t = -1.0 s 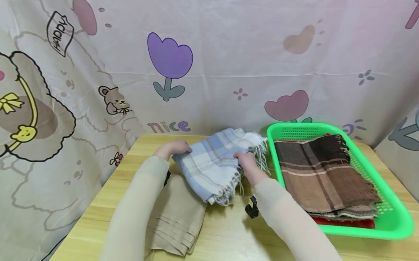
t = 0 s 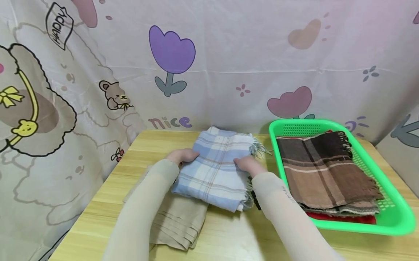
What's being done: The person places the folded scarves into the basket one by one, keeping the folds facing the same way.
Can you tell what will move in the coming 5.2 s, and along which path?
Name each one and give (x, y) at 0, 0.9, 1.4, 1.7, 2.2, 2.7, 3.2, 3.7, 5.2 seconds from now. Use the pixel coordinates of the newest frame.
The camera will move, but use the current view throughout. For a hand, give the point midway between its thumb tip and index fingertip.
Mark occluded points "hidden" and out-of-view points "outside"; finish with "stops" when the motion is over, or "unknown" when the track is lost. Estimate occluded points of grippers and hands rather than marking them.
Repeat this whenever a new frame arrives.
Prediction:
blue and white plaid scarf: (215, 168) (215, 162) (215, 159) (216, 155) (222, 152) (235, 148) (249, 146) (264, 146) (332, 157)
left hand: (192, 154) (190, 151) (191, 147) (191, 142) (194, 136) (201, 133) (212, 129) (224, 128) (286, 141)
right hand: (235, 158) (237, 148) (238, 143) (239, 137) (245, 132) (255, 128) (268, 124) (280, 124) unknown

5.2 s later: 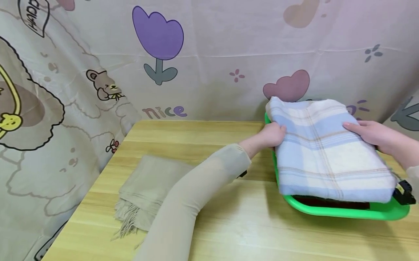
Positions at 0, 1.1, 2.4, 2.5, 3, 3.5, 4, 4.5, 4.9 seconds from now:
blue and white plaid scarf: (323, 147) (333, 153) (329, 154) (321, 155) stops
beige fringed scarf: (155, 189) (155, 189) (155, 189) (155, 189) (155, 189) (155, 189) (161, 199) (180, 181) (195, 168)
left hand: (280, 130) (291, 138) (307, 158) (299, 150) (234, 132) (186, 151) (185, 172) (197, 159) (203, 145)

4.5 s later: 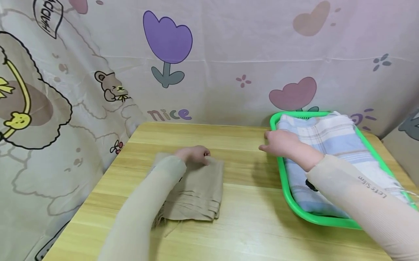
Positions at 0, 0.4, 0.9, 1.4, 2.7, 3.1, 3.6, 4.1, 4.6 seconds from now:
beige fringed scarf: (190, 186) (204, 172) (206, 167) (201, 172) (213, 169) (213, 166) (217, 158) (228, 152) (246, 147)
left hand: (202, 162) (208, 148) (189, 147) (184, 157) (195, 146) (197, 142) (199, 133) (205, 128) (220, 123)
right hand: (260, 144) (261, 145) (250, 143) (224, 163) (226, 152) (230, 146) (234, 137) (244, 127) (258, 121)

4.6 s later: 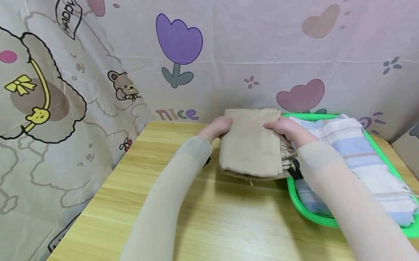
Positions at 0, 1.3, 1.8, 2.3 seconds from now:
beige fringed scarf: (253, 144) (330, 153) (334, 158) (338, 162)
left hand: (227, 123) (292, 129) unknown
right hand: (264, 122) (348, 128) unknown

